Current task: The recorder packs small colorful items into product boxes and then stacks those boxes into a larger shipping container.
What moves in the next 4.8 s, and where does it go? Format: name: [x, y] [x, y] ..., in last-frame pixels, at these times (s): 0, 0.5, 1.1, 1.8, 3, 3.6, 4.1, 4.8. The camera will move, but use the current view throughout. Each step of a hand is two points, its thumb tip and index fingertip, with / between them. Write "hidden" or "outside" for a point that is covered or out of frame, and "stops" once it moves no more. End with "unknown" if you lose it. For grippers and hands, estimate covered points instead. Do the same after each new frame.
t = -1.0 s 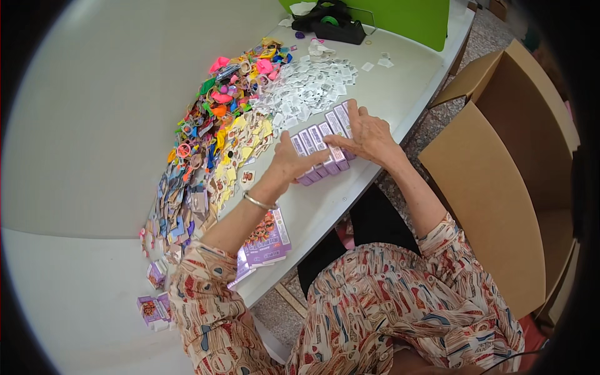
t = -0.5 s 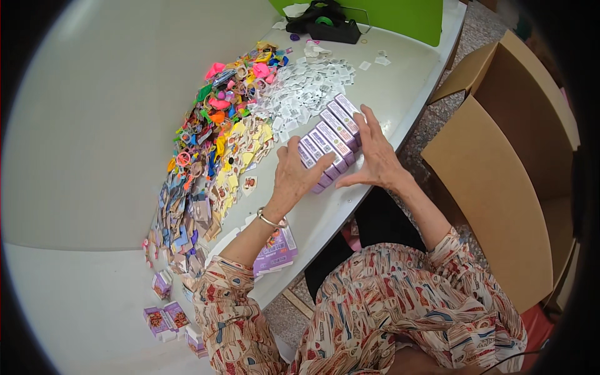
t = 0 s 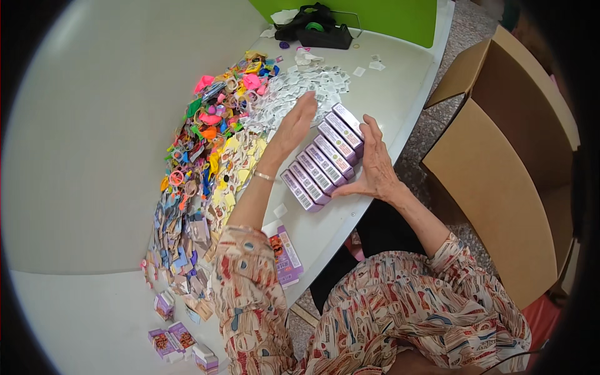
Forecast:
stack of purple product boxes: [322, 157] [322, 162] [326, 161] [327, 177] [331, 168] [554, 142] [539, 172] [521, 194]
left hand: [313, 102]/[314, 96] [327, 115]/[329, 109] [298, 202]/[294, 146] [325, 230]/[335, 157] [328, 216]/[323, 174] [539, 173]/[564, 136] [535, 188]/[543, 160] [511, 216]/[521, 192]
right hand: [336, 196]/[362, 122] [336, 193]/[362, 118] [336, 190]/[365, 113] [329, 152]/[327, 128] [334, 122]/[330, 128] unknown

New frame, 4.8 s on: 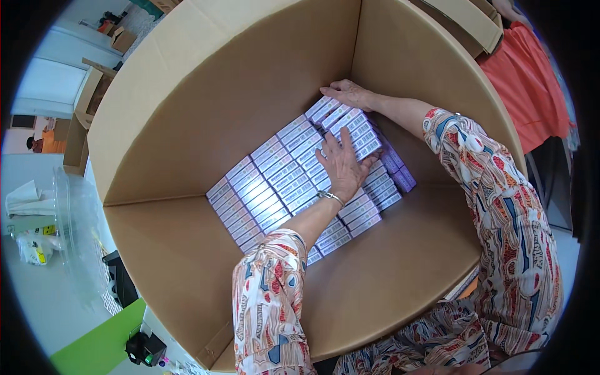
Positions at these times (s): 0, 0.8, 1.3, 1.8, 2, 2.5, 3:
stack of purple product boxes: [345, 128] [343, 128] [345, 130] [339, 130] [343, 131] [339, 130] [329, 131]
left hand: [371, 160]/[342, 129] [367, 171]/[366, 133] [369, 170]/[366, 136] [360, 167]/[352, 128] [365, 167]/[353, 128] [356, 163]/[336, 123] [350, 165]/[323, 119]
right hand: [319, 87]/[328, 95] [336, 93]/[338, 99] [333, 103]/[342, 99] [335, 97]/[331, 107] [336, 102]/[337, 103] [331, 108]/[333, 97] [328, 117]/[333, 102]

